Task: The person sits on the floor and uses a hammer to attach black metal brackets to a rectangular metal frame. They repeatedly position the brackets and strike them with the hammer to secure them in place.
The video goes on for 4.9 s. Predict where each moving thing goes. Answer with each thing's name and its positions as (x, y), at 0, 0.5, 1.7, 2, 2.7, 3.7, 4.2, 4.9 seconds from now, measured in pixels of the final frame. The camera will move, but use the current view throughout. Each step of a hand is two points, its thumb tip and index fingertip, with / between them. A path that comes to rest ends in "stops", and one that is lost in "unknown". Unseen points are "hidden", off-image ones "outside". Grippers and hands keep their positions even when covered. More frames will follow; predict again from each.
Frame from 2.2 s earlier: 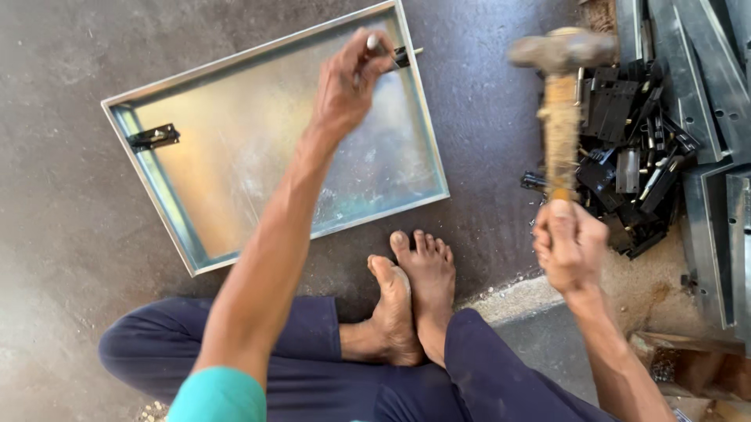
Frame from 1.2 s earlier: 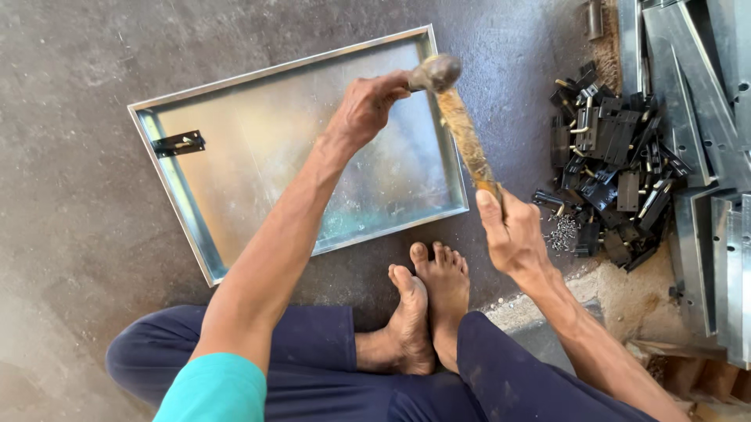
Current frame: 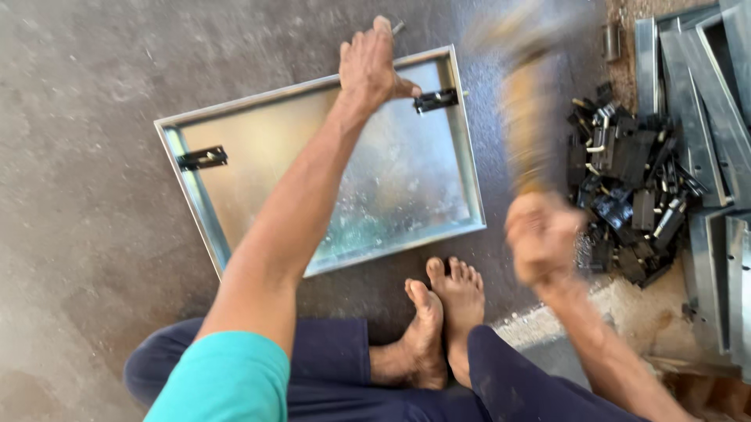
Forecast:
hammer with wooden handle: (526, 117) (524, 207) (532, 190) stops
rectangular metal tray: (326, 168) (326, 168) (2, 289) (1, 303) hidden (56, 392) stops
rectangular metal tray: hidden hidden hidden hidden outside (332, 144) (262, 171) (262, 171)
thin steel punch: (395, 29) hidden hidden hidden (526, 217) stops
left hand: (418, 99)/(385, 35) (455, 128)/(424, 89) (130, 252)/(146, 243) (67, 265)/(86, 248) (205, 200)/(188, 183) (288, 199)/(286, 179) (373, 231)/(359, 223) (400, 202)/(418, 190)
right hand: (535, 208)/(514, 206) (533, 247)/(540, 252) (214, 215)/(175, 207) (224, 218)/(203, 207) outside (445, 228)/(436, 215) (615, 180)/(658, 155) (571, 230)/(583, 215)

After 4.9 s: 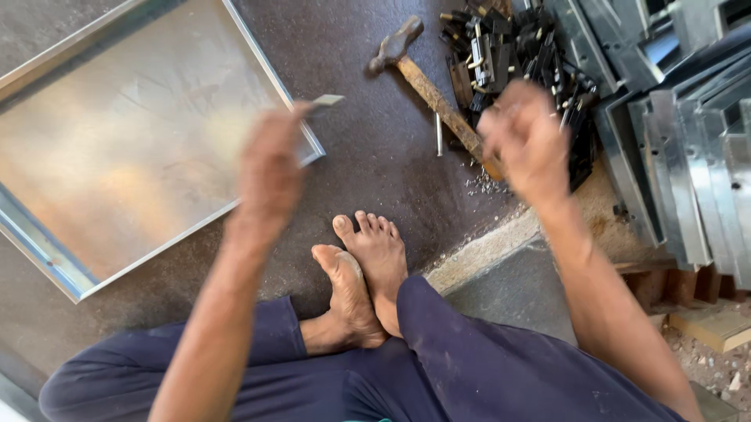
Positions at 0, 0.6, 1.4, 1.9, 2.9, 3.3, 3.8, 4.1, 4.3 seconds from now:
hammer with wooden handle: (437, 101) (437, 101) (437, 101) (437, 101) (437, 101) (414, 103) (355, 112) (364, 109) (408, 123)
black latch bracket: (315, 105) (283, 124) (284, 120) (290, 118) (306, 106) (309, 104) (315, 95) (314, 99) (321, 81)
left hand: (298, 136)/(311, 117) (271, 130)/(269, 122) (271, 129)/(272, 118) (278, 133)/(269, 116) (303, 112)/(286, 111) (301, 114)/(291, 105) (301, 108)/(293, 108) (297, 107)/(291, 108) (297, 117)/(288, 100)
right hand: (490, 125)/(502, 107) (440, 152)/(446, 149) (317, 141)/(316, 132) (310, 89)/(301, 72) (439, 125)/(464, 95) (427, 155)/(438, 156) (376, 154)/(396, 166) (386, 148)/(401, 160) (422, 168)/(435, 184)

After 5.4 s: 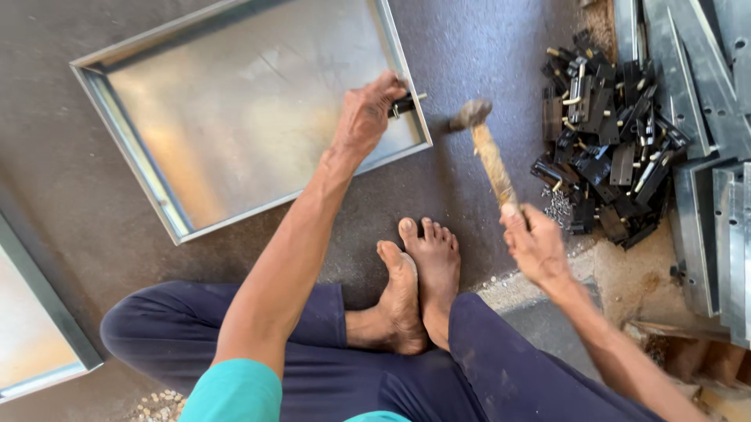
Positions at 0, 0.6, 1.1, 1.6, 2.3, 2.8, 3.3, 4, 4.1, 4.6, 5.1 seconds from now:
hammer with wooden handle: (492, 164) (530, 121) (509, 164) (522, 164) (502, 182) (484, 178) (464, 132) (490, 209) (497, 216) (493, 226) (493, 226)
black latch bracket: (401, 105) (401, 105) (401, 105) (401, 105) (401, 105) (401, 105) (401, 105) (401, 105) (395, 118) (394, 117) (387, 123)
thin steel punch: (397, 89) (398, 89) (526, 171) stops
short thick steel cylinder: hidden outside outside (528, 26) (463, 80) (395, 95) (407, 97) (410, 144) (362, 204) stops
left hand: (395, 90)/(398, 83) (396, 98)/(405, 83) (462, 56)/(479, 31) (536, 2)/outside (453, 71)/(453, 70) (392, 101)/(398, 83) (397, 97)/(404, 87) (396, 135)/(398, 113) (397, 142)/(392, 118) (379, 134)/(376, 116) (374, 141)/(364, 125)
right hand: (506, 210)/(503, 225) (503, 178)/(505, 194) (513, 209)/(513, 226) (518, 223)/(513, 242) (501, 222)/(492, 239) (498, 218)/(496, 240) (485, 184)/(481, 200) (499, 240)/(513, 249) (512, 247)/(524, 254) (556, 216)/(563, 212) (396, 221)/(394, 211)

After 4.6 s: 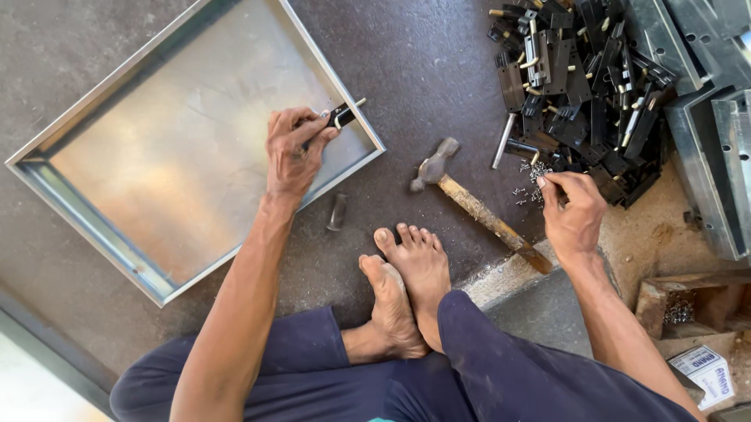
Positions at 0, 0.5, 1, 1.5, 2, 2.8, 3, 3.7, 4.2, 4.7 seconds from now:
hammer with wooden handle: (479, 212) (479, 212) (479, 212) (479, 212) (479, 212) (479, 212) (467, 206) (394, 156) (391, 147) (407, 147)
rectangular metal tray: (199, 138) (199, 138) (199, 138) (199, 138) (199, 138) (209, 156) (211, 156) (190, 175) (160, 181) (117, 214)
black latch bracket: (338, 117) (339, 121) (345, 117) (345, 117) (346, 115) (325, 109) (331, 104) (317, 109) (309, 110) (318, 115)
short thick steel cylinder: (337, 212) (337, 212) (348, 217) (359, 247) (361, 244) (342, 250) stops
left hand: (336, 133)/(328, 115) (334, 141)/(320, 126) (369, 169)/(325, 112) (357, 146)/(325, 107) (344, 130)/(335, 114) (334, 177)/(320, 174) (337, 176)/(326, 172) (341, 176)/(331, 175) (341, 178)/(332, 172) (328, 97)/(315, 103)
right hand: (543, 182)/(550, 175) (370, 222)/(366, 212) (362, 238)/(356, 225) (365, 234)/(362, 223) (370, 227)/(365, 216) (427, 187)/(435, 164) (487, 231)/(513, 212) (420, 196)/(434, 204) (423, 193)/(441, 208) (440, 199)/(451, 208)

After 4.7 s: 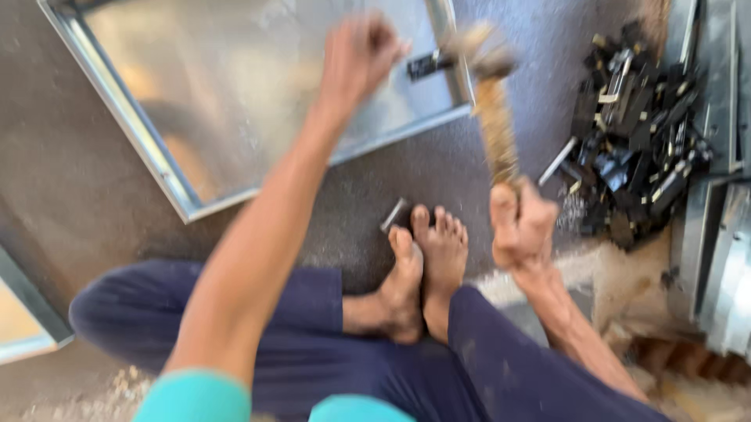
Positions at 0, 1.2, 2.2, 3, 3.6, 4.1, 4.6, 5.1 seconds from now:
hammer with wooden handle: (496, 127) (496, 116) (501, 119) (705, 168) (485, 151) (505, 171) (501, 178) (501, 178)
rectangular metal tray: (264, 76) (264, 76) (264, 76) (264, 76) (264, 76) (264, 76) outside (218, 85)
short thick steel cylinder: (395, 216) (395, 216) (395, 216) (395, 216) (395, 216) (395, 216) (395, 216) (392, 194)
left hand: (410, 51)/(394, 52) (419, 49)/(397, 34) (417, 43)/(400, 32) (412, 40)/(405, 29) (414, 34)/(406, 23) (408, 84)/(378, 65) unknown
right hand: (501, 190)/(496, 204) (503, 182)/(499, 201) (498, 178)/(497, 193) (535, 184)/(519, 193) (496, 197)/(495, 211) (524, 213)/(542, 204) (458, 100)/(478, 71) (389, 209)/(388, 199)

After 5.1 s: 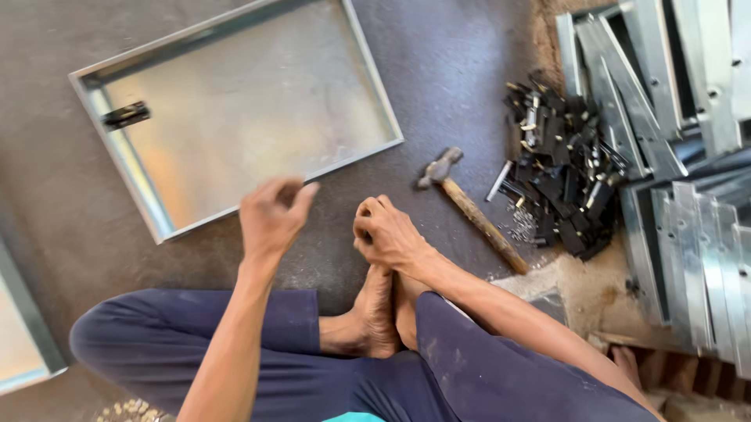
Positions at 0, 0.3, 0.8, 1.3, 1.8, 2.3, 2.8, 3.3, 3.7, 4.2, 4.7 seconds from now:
hammer with wooden handle: (472, 213) (472, 213) (472, 213) (472, 213) (472, 213) (472, 213) (472, 213) (472, 213) (470, 214) (401, 125) (451, 86)
black latch bracket: hidden hidden (494, 120) (284, 167) (304, 106) (319, 85) (324, 78) (334, 78) (332, 89) (342, 90) (334, 83)
short thick steel cylinder: (365, 230) (449, 208) stops
left hand: (310, 189)/(301, 188) (321, 205)/(297, 205) (395, 184)/(382, 169) (286, 181)/(274, 164) (294, 116)/(292, 108) (315, 98)/(307, 79) (318, 89)/(311, 74) (330, 87)/(320, 79) (337, 95)/(319, 86) (333, 97)/(324, 94) (329, 90)/(317, 74)
right hand: (360, 241)/(359, 232) (460, 169)/(457, 168) (492, 136)/(502, 118) (506, 202)/(508, 197) (515, 201)/(519, 200) (369, 67)/(370, 53) (338, 83)/(348, 87) (424, 163)/(437, 140) (480, 230)/(491, 228) (407, 148)/(419, 161) (452, 129)/(451, 150)

